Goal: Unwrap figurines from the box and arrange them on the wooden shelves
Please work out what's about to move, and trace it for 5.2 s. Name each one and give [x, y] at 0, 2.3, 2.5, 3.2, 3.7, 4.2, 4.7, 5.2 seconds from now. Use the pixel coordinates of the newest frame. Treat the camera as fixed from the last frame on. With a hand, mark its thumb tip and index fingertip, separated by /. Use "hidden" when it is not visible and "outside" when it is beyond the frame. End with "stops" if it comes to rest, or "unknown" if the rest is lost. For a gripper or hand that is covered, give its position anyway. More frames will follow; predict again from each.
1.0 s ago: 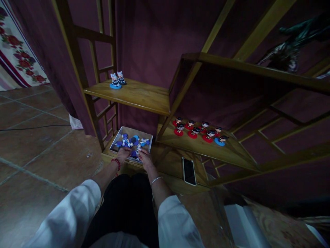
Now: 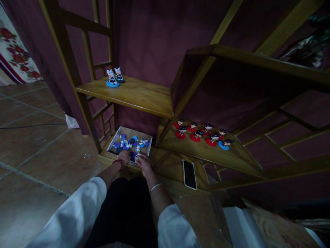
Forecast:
right hand: [137, 155]/[139, 155] [137, 154]/[139, 152] [137, 154]/[139, 152] [138, 155]/[139, 151] [137, 155]/[139, 150] [135, 154]/[138, 149] [134, 153]/[136, 148] [134, 154]/[135, 147]

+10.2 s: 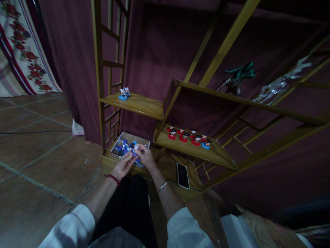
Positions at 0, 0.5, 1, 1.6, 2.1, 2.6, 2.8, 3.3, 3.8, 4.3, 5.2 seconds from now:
white cat figurine with purple base: [135, 149] [136, 151] [136, 150] [136, 150] [136, 149] [135, 150] [135, 150] [133, 151] [133, 154] [132, 155] [132, 157]
right hand: [136, 151]/[135, 146] [137, 153]/[135, 147] [137, 151]/[135, 146] [136, 150]/[136, 144] [135, 150]/[135, 145] [135, 152]/[134, 147] [135, 152]/[134, 147] [134, 153]/[132, 148] [133, 155]/[132, 151] [131, 157]/[130, 153] [132, 158]/[130, 154]

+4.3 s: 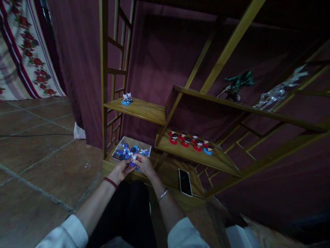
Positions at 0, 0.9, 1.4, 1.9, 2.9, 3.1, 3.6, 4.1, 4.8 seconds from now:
white cat figurine with purple base: [134, 160] [133, 162] [134, 162] [134, 163] [134, 158] [135, 157] [136, 154] [136, 153] [137, 150]
left hand: [131, 162]/[132, 159] [132, 163]/[132, 159] [132, 164]/[133, 159] [131, 165]/[132, 161] [132, 160]/[134, 157] [132, 159]/[135, 156] [134, 157]/[136, 156] [133, 157]/[135, 155] [134, 153]/[135, 151]
right hand: [133, 162]/[132, 157] [133, 163]/[131, 159] [134, 163]/[132, 160] [135, 165]/[132, 162] [135, 160]/[132, 155] [136, 159]/[133, 153] [136, 157]/[134, 152] [136, 156]/[135, 151] [137, 153]/[135, 148]

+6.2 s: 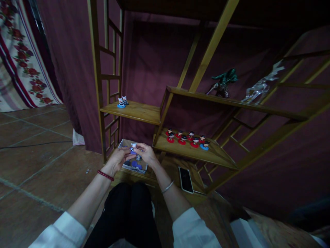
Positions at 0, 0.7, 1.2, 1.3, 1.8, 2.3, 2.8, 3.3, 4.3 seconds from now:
white cat figurine with purple base: [134, 148] [134, 148] [133, 144] [133, 143] [132, 139] [131, 133] [132, 129] [133, 125] [132, 117]
left hand: [132, 152]/[133, 149] [133, 152]/[134, 149] [132, 146]/[134, 145] [132, 145]/[133, 144] [130, 141]/[131, 139] [129, 136]/[128, 133] [129, 131]/[129, 129] [130, 128]/[130, 126] [129, 120]/[130, 119]
right hand: [134, 150]/[133, 146] [135, 149]/[134, 147] [134, 145]/[133, 141] [133, 144]/[133, 140] [132, 139]/[131, 136] [131, 136]/[130, 131] [131, 133]/[131, 127] [131, 131]/[130, 123] [131, 123]/[130, 117]

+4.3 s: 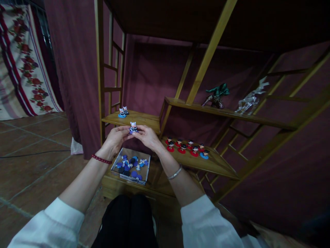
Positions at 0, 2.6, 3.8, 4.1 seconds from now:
white cat figurine with purple base: [133, 127] [134, 121] stops
left hand: [130, 130]/[131, 129] [132, 126]/[133, 123] stops
right hand: [132, 134]/[131, 127] [133, 125]/[133, 121] [134, 123]/[133, 120] [134, 123]/[133, 120]

